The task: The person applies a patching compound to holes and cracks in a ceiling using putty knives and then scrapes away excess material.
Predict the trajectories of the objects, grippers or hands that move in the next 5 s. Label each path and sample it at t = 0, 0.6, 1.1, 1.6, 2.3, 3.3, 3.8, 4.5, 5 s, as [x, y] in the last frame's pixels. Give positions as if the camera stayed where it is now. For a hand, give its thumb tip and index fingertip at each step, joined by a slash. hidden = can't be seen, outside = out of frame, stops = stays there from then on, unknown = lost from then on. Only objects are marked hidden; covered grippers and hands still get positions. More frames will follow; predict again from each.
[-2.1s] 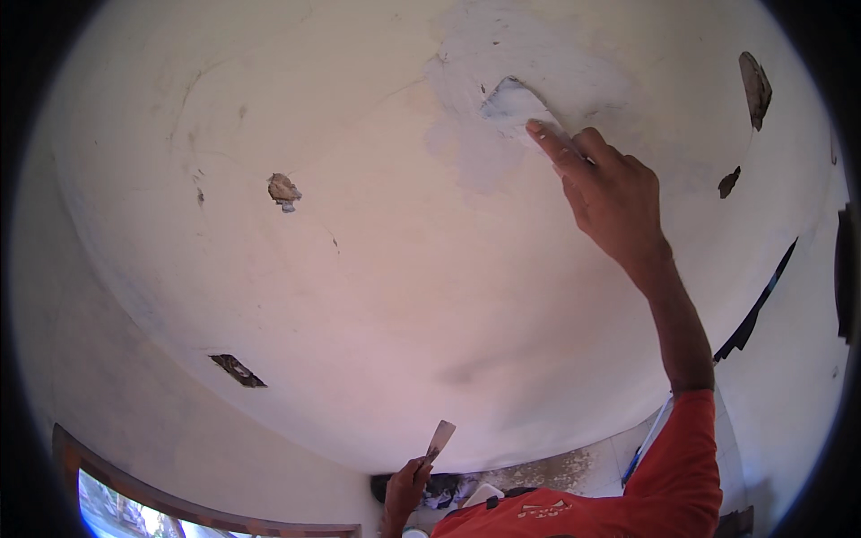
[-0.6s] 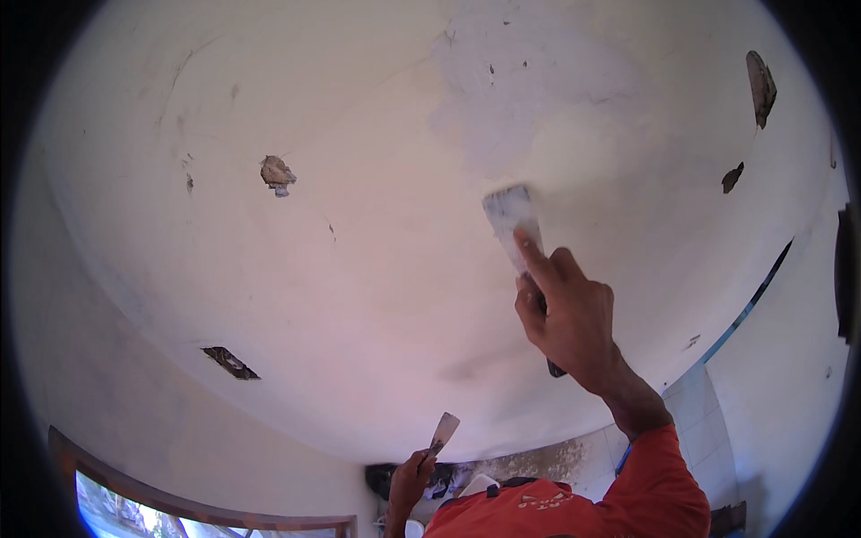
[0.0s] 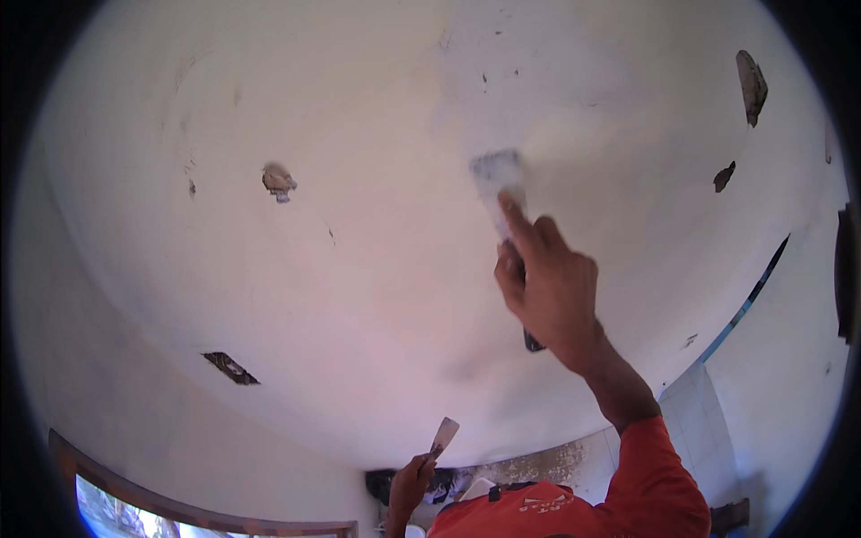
narrow putty knife: [507, 215] [567, 96] [544, 54] [520, 60] [509, 378] [507, 475] [501, 479] stops
wide putty knife: [440, 444] [436, 446] [440, 446] [441, 441] [438, 448] [436, 494] [462, 488] stops
left hand: [433, 464]/[428, 460] [431, 465]/[426, 459] [434, 464]/[430, 459] [433, 461]/[428, 456] [429, 467]/[438, 471] [446, 497]/[441, 499] [469, 496]/[463, 493] stops
right hand: [509, 259]/[508, 204] [610, 115]/[594, 77] [585, 63]/[564, 34] [580, 65]/[559, 33] [523, 377]/[515, 379] [517, 473]/[515, 471] [511, 472]/[510, 472] [507, 474]/[502, 471] [512, 480]/[505, 477]

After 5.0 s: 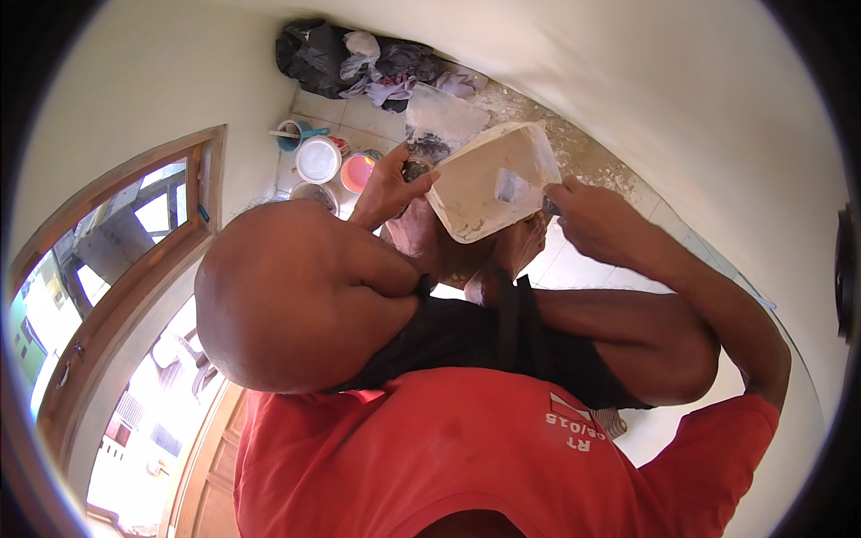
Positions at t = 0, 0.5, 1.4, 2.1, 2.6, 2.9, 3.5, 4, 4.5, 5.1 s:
narrow putty knife: [527, 194] [533, 193] [467, 242] [492, 216] [554, 224] [621, 147] [633, 117] [596, 105] [613, 103] [534, 172]
wide putty knife: [432, 143] [432, 141] [431, 145] [419, 144] [438, 140] [446, 121] [443, 122] [467, 135] [471, 95] [446, 127]
white rectangular plastic tub: [491, 180] [498, 174] [498, 189] [493, 153] [484, 185] [483, 194] [483, 194] [483, 194] [483, 194] [487, 187]
left hand: [439, 177]/[430, 161] [440, 172]/[430, 160] [439, 177]/[427, 168] [426, 169]/[420, 163] [430, 164]/[426, 157] [420, 131]/[421, 151] [393, 106]/[415, 137] [427, 115]/[427, 150] [420, 89]/[428, 122] [447, 165]/[445, 142]
right hand: [567, 221]/[555, 196] [528, 234]/[536, 215] [447, 267]/[470, 247] [509, 263]/[504, 231] [605, 285]/[591, 240] [668, 220]/[664, 161] [690, 147]/[689, 125] [656, 151]/[628, 114] [639, 148]/[650, 116] [561, 204]/[557, 190]

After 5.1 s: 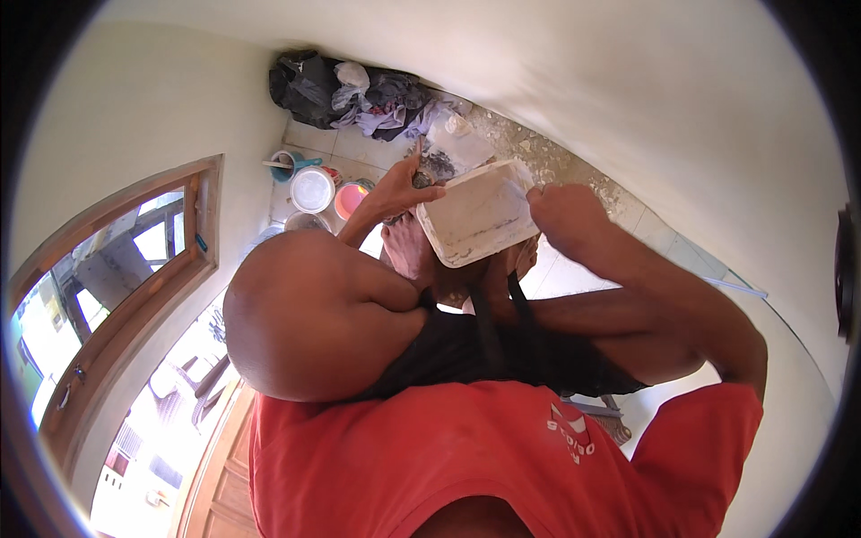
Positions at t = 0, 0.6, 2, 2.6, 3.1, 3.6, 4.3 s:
narrow putty knife: [522, 195] [477, 245] [512, 208] [515, 210] [477, 251] [462, 253] [495, 245]
wide putty knife: [439, 159] [441, 167] [442, 169] [443, 169] [443, 170] [441, 172] [419, 161]
left hand: [442, 194]/[438, 172] [443, 198]/[441, 181] [446, 201]/[443, 179] [446, 205]/[442, 172] [448, 203]/[442, 171] [449, 202]/[443, 182] [408, 169]/[420, 179]
right hand: [548, 222]/[544, 211] [477, 282]/[473, 268] [516, 244]/[520, 225] [521, 241]/[525, 229] [477, 289]/[482, 264] [460, 287]/[470, 269] [520, 280]/[509, 260]

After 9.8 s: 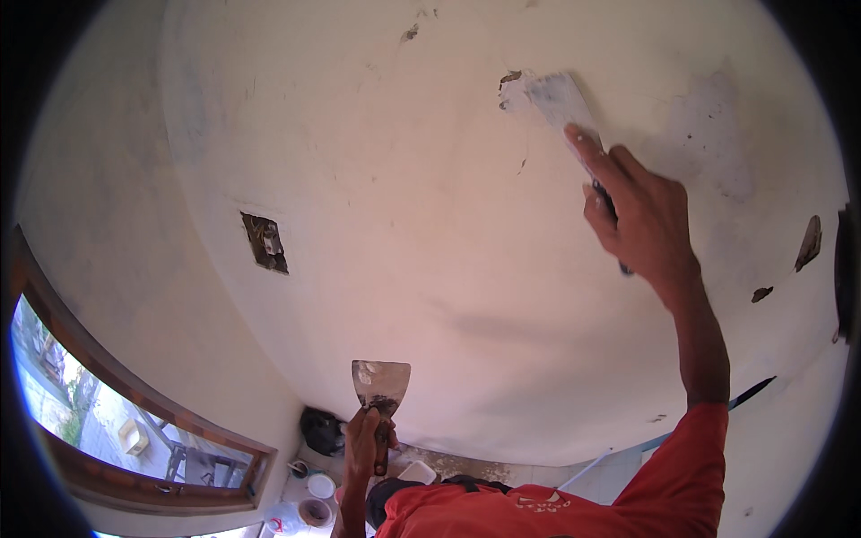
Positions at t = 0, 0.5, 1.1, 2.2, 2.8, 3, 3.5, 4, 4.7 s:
narrow putty knife: [579, 130] [556, 84] [588, 145] [507, 162] [512, 146] [505, 234] [516, 255] [496, 249] [416, 224]
wide putty knife: [381, 398] [382, 403] [379, 401] [374, 408] [377, 403] [374, 406] [374, 398] [362, 407] [356, 405]
left hand: [373, 410]/[387, 421] [372, 413]/[389, 425] [372, 411]/[388, 424] [369, 419]/[383, 427] [372, 413]/[387, 424] [369, 416]/[384, 423] [367, 412]/[387, 420] [357, 421]/[376, 426] [351, 421]/[369, 427]
right hand: [599, 192]/[576, 134] [620, 107]/[565, 89] [588, 198]/[588, 136] [480, 205]/[505, 147] [494, 184]/[510, 133] [499, 275]/[500, 221] [525, 298]/[542, 239] [514, 283]/[524, 227] [462, 245]/[460, 177]

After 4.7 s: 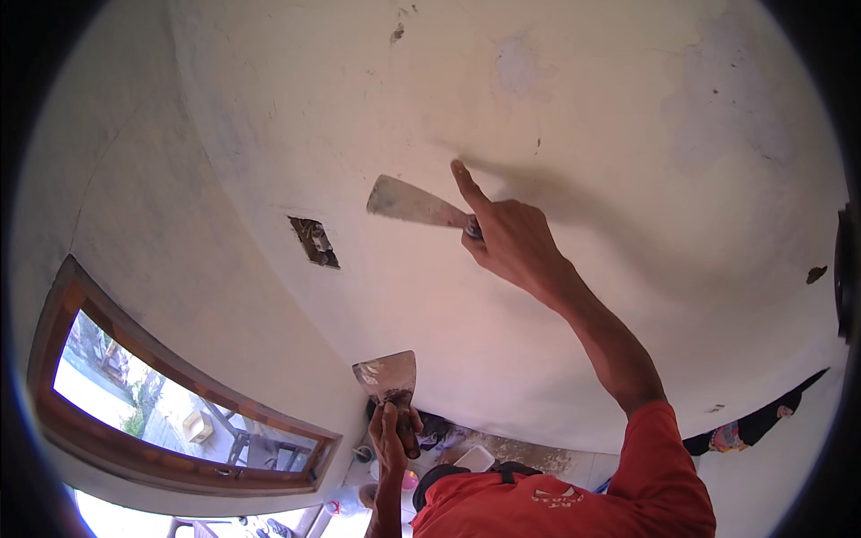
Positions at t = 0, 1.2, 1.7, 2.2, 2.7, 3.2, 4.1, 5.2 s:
narrow putty knife: [430, 210] [517, 335] [634, 376] [620, 388] [609, 385] [535, 383] [584, 273] [565, 314]
wide putty knife: [391, 389] [419, 314] [586, 325] [572, 348] [555, 356] [477, 362] [453, 346] [475, 337]
left hand: [385, 404]/[404, 410] [411, 341]/[437, 335] [488, 167]/[460, 161] [488, 112]/[469, 115] [392, 277]/[390, 284] [485, 389]/[501, 371] [428, 364]/[449, 379] [469, 363]/[477, 380]
right hand: [480, 227]/[467, 159] [483, 359]/[472, 334] [588, 385]/[581, 353] [586, 402]/[574, 377] [574, 407]/[569, 379] [507, 409]/[502, 381] [608, 299]/[595, 260] [590, 340]/[591, 310]

